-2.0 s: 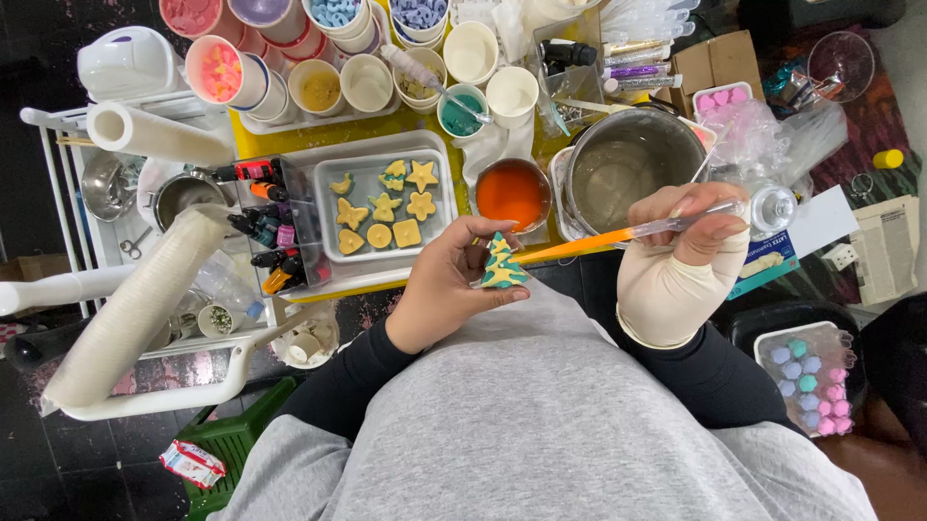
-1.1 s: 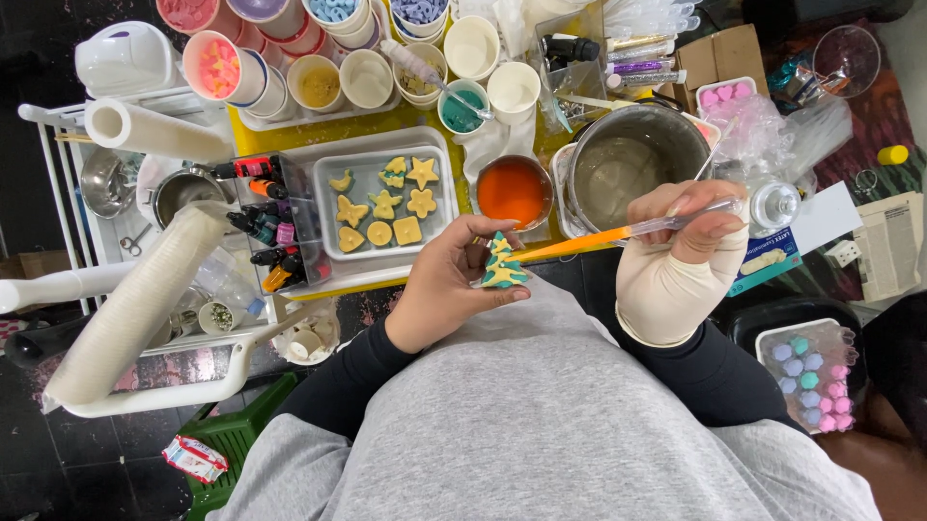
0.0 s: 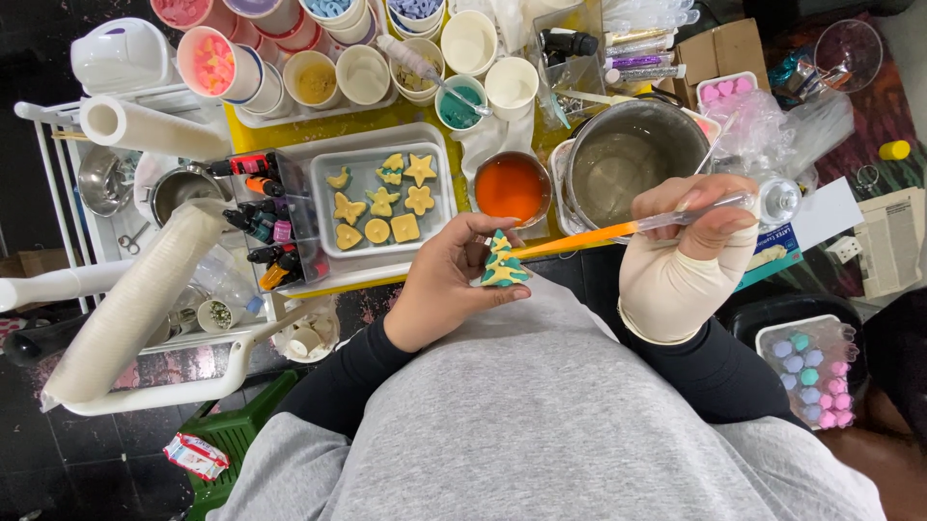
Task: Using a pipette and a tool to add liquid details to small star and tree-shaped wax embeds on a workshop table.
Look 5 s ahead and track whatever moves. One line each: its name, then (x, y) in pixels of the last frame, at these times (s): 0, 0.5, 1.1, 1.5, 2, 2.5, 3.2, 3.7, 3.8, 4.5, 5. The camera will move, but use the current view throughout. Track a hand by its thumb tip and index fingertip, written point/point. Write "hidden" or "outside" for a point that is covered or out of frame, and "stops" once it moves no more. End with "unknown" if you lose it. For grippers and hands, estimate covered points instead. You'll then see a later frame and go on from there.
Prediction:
plastic pipette with orange wax: (632, 227) (632, 225) (630, 237) (612, 247) (613, 249) (616, 253) (640, 249) (637, 258) (632, 258) (619, 248) (615, 247)
left hand: (522, 298)/(514, 226) (522, 292)/(513, 222) (524, 281)/(506, 214) (525, 283)/(507, 215) (525, 287)/(508, 220) (526, 290)/(511, 223) (527, 288)/(510, 222) (526, 286)/(507, 220) (526, 286)/(506, 220) (520, 281)/(502, 215) (517, 281)/(499, 213)
right hand: (738, 224)/(685, 216) (740, 219)/(687, 213) (732, 238)/(683, 229) (703, 260)/(659, 239) (705, 260)/(663, 242) (708, 263)/(665, 244) (750, 263)/(694, 243) (741, 268)/(691, 248) (734, 270)/(685, 250) (718, 257)/(670, 239) (714, 256)/(668, 238)

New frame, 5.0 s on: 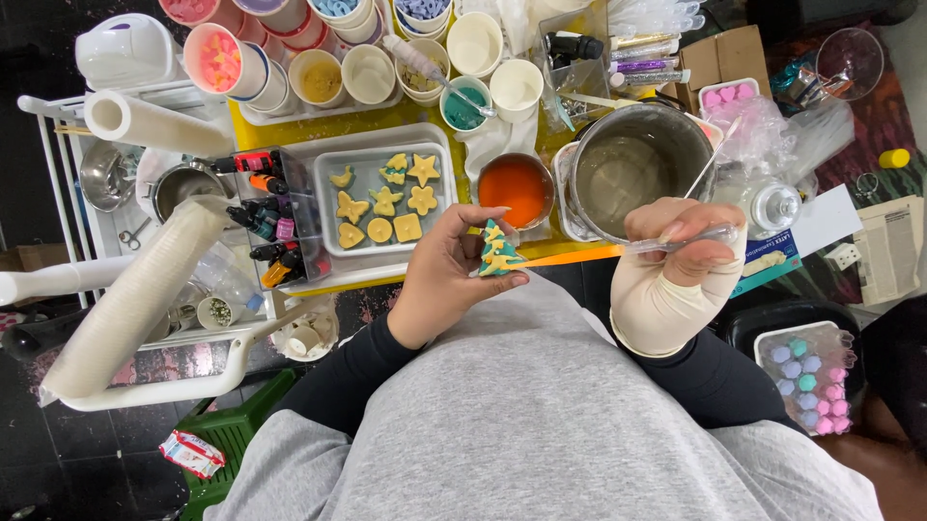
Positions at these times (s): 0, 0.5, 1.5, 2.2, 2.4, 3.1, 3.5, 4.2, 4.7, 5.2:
green and yellow tree-shaped wax embed: (497, 252) (496, 251) (495, 251) (497, 254) (498, 253) (502, 257) (503, 259) (500, 262) (489, 273) (490, 278)
plastic pipette with orange wax: (620, 249) (618, 248) (641, 248) (641, 251) (642, 252) (646, 256) (651, 258) (664, 241) (605, 226) (596, 231)
left hand: (521, 282)/(504, 213) (520, 280)/(502, 214) (520, 279)/(501, 214) (522, 283)/(503, 216) (523, 284)/(505, 219) (526, 288)/(508, 222) (527, 289)/(512, 224) (523, 288)/(508, 224) (511, 299)/(492, 231) (510, 305)/(496, 241)
right hand: (719, 259)/(673, 241) (716, 258)/(671, 240) (751, 261)/(701, 243) (743, 261)/(699, 245) (745, 263)/(699, 247) (749, 267)/(704, 251) (755, 269)/(709, 253) (800, 258)/(737, 234) (714, 220)/(667, 213) (693, 222)/(652, 220)

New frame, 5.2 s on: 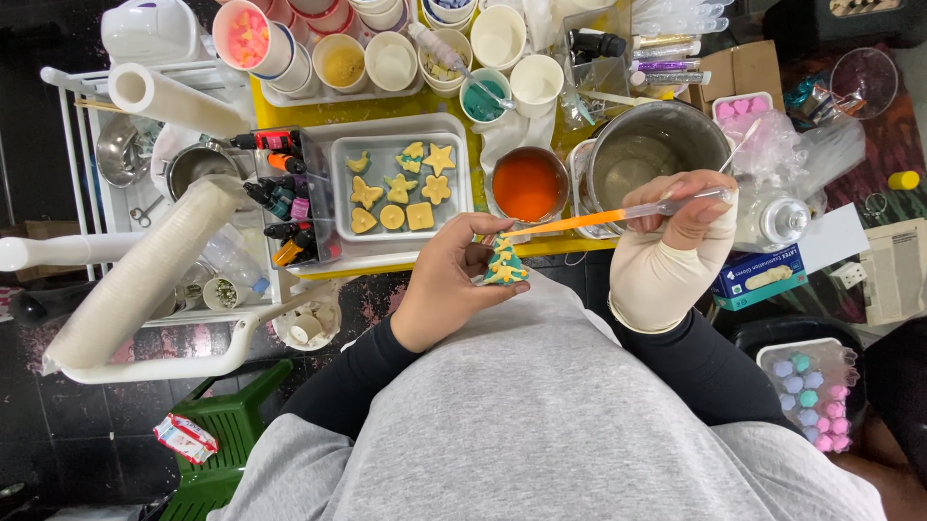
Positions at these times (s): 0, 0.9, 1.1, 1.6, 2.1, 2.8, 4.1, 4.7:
green and yellow tree-shaped wax embed: (504, 262) (507, 262) (508, 261) (510, 262) (512, 262) (495, 254) (466, 241) (457, 240)
plastic pipette with orange wax: (616, 216) (616, 218) (618, 219) (621, 221) (625, 221) (650, 217) (552, 206) (535, 218)
left hand: (522, 290)/(513, 225) (527, 290)/(516, 223) (527, 287)/(518, 222) (529, 289)/(519, 224) (531, 289)/(523, 222) (515, 279)/(501, 219) (488, 264)/(467, 205) (478, 263)/(459, 207)
right hand: (715, 208)/(672, 207) (707, 215)/(667, 210) (709, 217)/(669, 211) (713, 220)/(673, 214) (715, 220)/(674, 214) (721, 233)/(711, 218) (547, 204)/(546, 209) (518, 225)/(525, 220)

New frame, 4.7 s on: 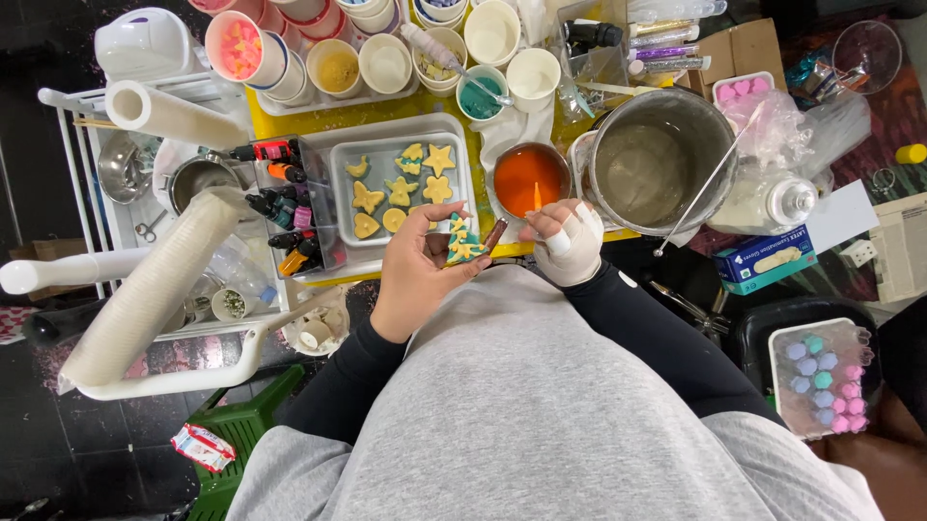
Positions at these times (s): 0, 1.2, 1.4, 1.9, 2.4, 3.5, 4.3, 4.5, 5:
green and yellow tree-shaped wax embed: (462, 242) (480, 228) (478, 228) (483, 227) (490, 227) (445, 228) (453, 217) stops
plastic pipette with orange wax: (539, 214) (550, 222) (546, 216) (558, 229) (570, 235) (551, 226) stops
left hand: (484, 263)/(463, 208) (493, 257)/(473, 199) (493, 256)/(473, 198) (495, 257)/(477, 200) (501, 255)/(483, 200) (460, 245)/(447, 207) (466, 247)/(455, 206) (466, 242)/(457, 206) (458, 227)/(455, 210)
right hand: (523, 223)/(529, 217) (531, 247)/(542, 239) (530, 244)/(541, 239) (554, 261)/(565, 247) (578, 256)/(597, 242) (561, 249)/(547, 262) (562, 252)/(549, 264) (560, 250)/(546, 262) (555, 248)/(573, 234)

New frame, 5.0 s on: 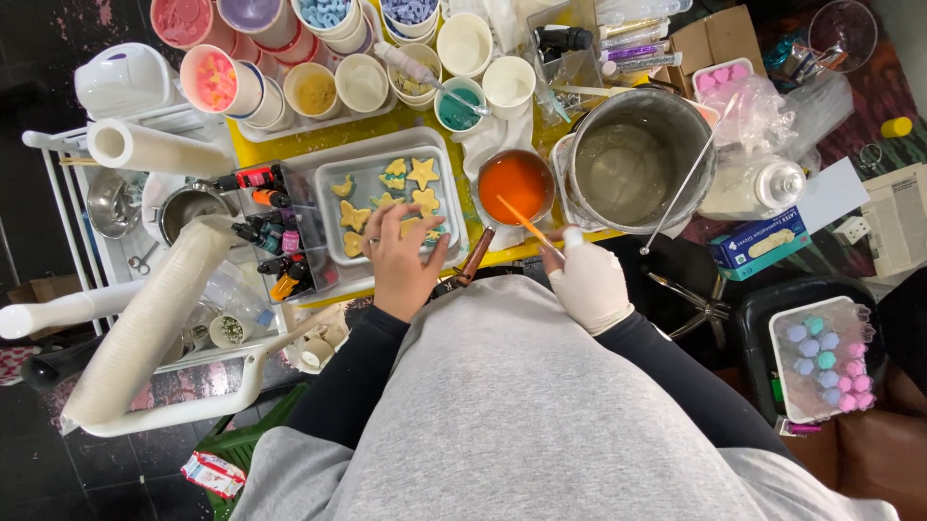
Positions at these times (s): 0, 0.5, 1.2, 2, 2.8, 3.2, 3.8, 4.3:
left hand: (445, 240)/(441, 223) (464, 256)/(461, 243) (444, 256)/(435, 220) (440, 254)/(434, 208) (444, 251)/(437, 207) (446, 248)/(438, 208) (452, 238)/(445, 217) (518, 253)/(523, 261)
right hand: (544, 252)/(560, 237) (517, 245)/(523, 230) (534, 235)/(543, 227) (563, 245)/(554, 232) (553, 251)/(546, 240) (556, 252)/(548, 239) (545, 252)/(553, 251) (522, 267)/(521, 263)

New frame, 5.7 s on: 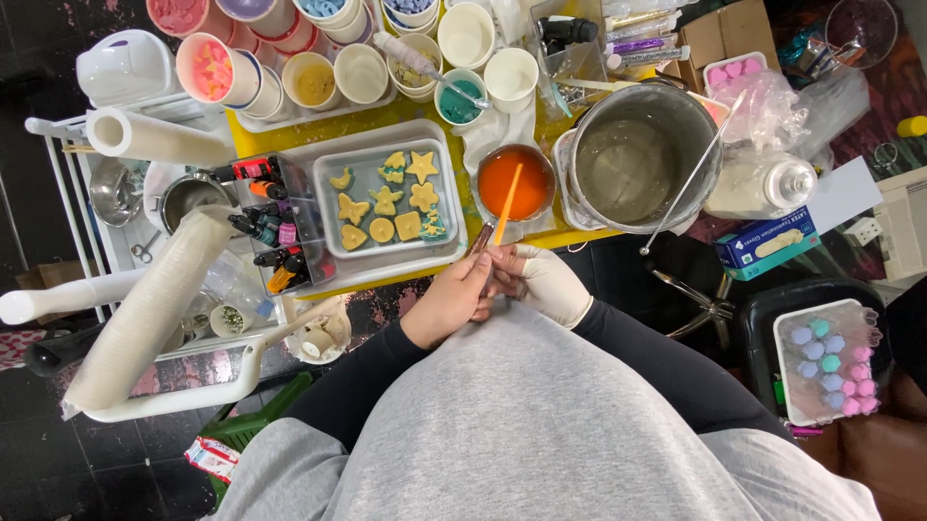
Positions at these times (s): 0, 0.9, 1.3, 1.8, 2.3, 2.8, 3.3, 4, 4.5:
plastic pipette with orange wax: (501, 224) (507, 225) (508, 222) (508, 231) (509, 234) (510, 239) stops
left hand: (487, 258)/(502, 280) (506, 255)/(505, 281) (510, 258)/(512, 280) (512, 262)/(512, 285) (513, 267)/(512, 290) (515, 271)/(510, 295) (515, 275)/(509, 297) (514, 280)/(507, 299) (514, 285)/(507, 301)
right hand: (504, 252)/(489, 258) (510, 237)/(500, 240) (511, 231)/(505, 235) (512, 235)/(506, 239) (512, 233)/(505, 239) (513, 232)/(506, 238) (512, 230)/(512, 233) stops

